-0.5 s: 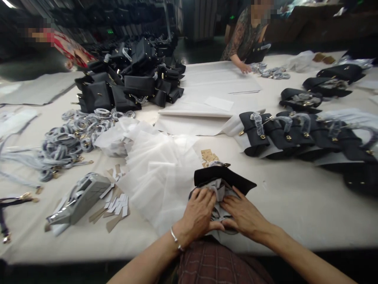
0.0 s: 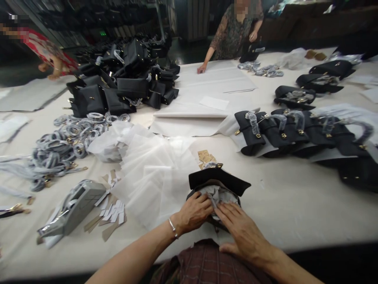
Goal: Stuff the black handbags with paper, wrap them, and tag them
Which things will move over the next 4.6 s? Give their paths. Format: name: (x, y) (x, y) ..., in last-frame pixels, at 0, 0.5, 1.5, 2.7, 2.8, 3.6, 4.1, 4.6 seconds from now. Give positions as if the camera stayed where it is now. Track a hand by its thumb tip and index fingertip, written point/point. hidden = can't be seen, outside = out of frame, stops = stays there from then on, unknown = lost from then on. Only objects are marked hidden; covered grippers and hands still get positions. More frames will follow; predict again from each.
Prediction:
black handbag with gold clasp: (216, 197) (235, 199) (236, 205) (238, 202) (239, 202) (243, 197) stops
crumpled white stuffing paper: (216, 197) (232, 187) hidden hidden hidden hidden hidden hidden
white foam wrapping sheet: hidden hidden (182, 216) (182, 216) (177, 220) (240, 212) (242, 214) (246, 213)
left hand: (213, 216)/(211, 210) (235, 193)/(229, 189) (226, 189)/(223, 188) (169, 197)/(164, 193) (169, 202)/(165, 200) (233, 193)/(239, 191) (239, 195)/(239, 187) (245, 205)/(233, 191)
right hand: (221, 237)/(215, 209) (241, 188)/(242, 191) (230, 189)/(232, 193) (234, 203)/(227, 190) (234, 202)/(228, 189) (269, 192)/(257, 175) (245, 203)/(243, 192) (249, 203)/(243, 193)

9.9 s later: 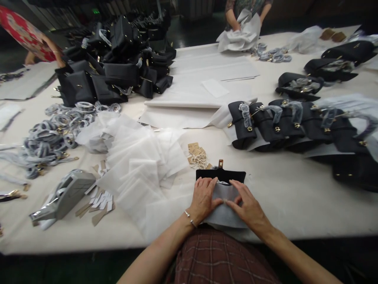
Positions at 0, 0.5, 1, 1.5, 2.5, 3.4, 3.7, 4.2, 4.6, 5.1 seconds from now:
black handbag with gold clasp: (221, 193) (221, 193) (221, 193) (221, 193) (223, 195) (227, 201) stops
left hand: (223, 200)/(218, 179) (222, 207)/(225, 204) (226, 210)/(227, 204) (222, 205)/(222, 203) (233, 226)/(229, 204) (232, 230)/(220, 210) (232, 232)/(220, 210) (230, 231)/(222, 208) (229, 230)/(228, 210) (230, 231)/(228, 212)
right hand: (229, 199)/(229, 184) (227, 197)/(225, 188) (229, 197)/(231, 194) (225, 194)/(224, 187) (225, 176)/(223, 176) (230, 203)/(227, 201) (229, 211)/(223, 206) (228, 203)/(227, 206) (228, 204)/(224, 205) (227, 203)/(227, 207)

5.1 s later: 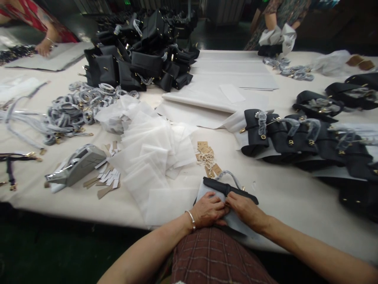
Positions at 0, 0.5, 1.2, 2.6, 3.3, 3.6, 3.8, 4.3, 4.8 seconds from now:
black handbag with gold clasp: (229, 200) (230, 199) (228, 198) (244, 188) (241, 182) (239, 183) (240, 183) (247, 184) (247, 184)
white foam wrapping sheet: (228, 210) (228, 211) (229, 211) (240, 204) (235, 192) (234, 195) (235, 196) (236, 193) (236, 193)
brown hang tag with string: hidden hidden hidden hidden hidden hidden (210, 165) (199, 159) (188, 166)
left hand: (229, 228)/(229, 210) (229, 227)/(226, 210) (228, 226)/(227, 211) (216, 190)/(215, 167) (201, 175)/(204, 163) (204, 171)/(207, 166) (210, 168)/(213, 168) (202, 162)/(202, 164) (186, 167)/(186, 166)
right hand: (230, 202)/(229, 206) (229, 202)/(231, 206) (226, 201)/(228, 207) (258, 192)/(269, 180) (254, 193)/(256, 174) (255, 189)/(253, 178) (257, 192)/(262, 172) (225, 196)/(228, 190) (185, 166)/(187, 169)

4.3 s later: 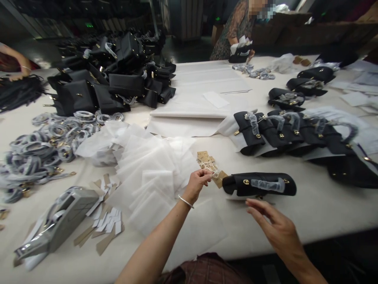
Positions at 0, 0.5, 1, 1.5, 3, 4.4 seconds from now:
brown hang tag with string: (209, 173) (202, 185) (201, 186) (211, 189) (261, 225) (252, 214)
left hand: (212, 176)/(212, 177) (200, 187)/(201, 186) (197, 183)/(199, 180) (207, 197)/(211, 190) (217, 182)/(220, 175) (252, 223)/(249, 225)
right hand: (249, 208)/(248, 200) (200, 187)/(202, 189) (206, 189)/(208, 192) (213, 183)/(210, 188) (268, 224)/(264, 220) (253, 214)/(252, 200)

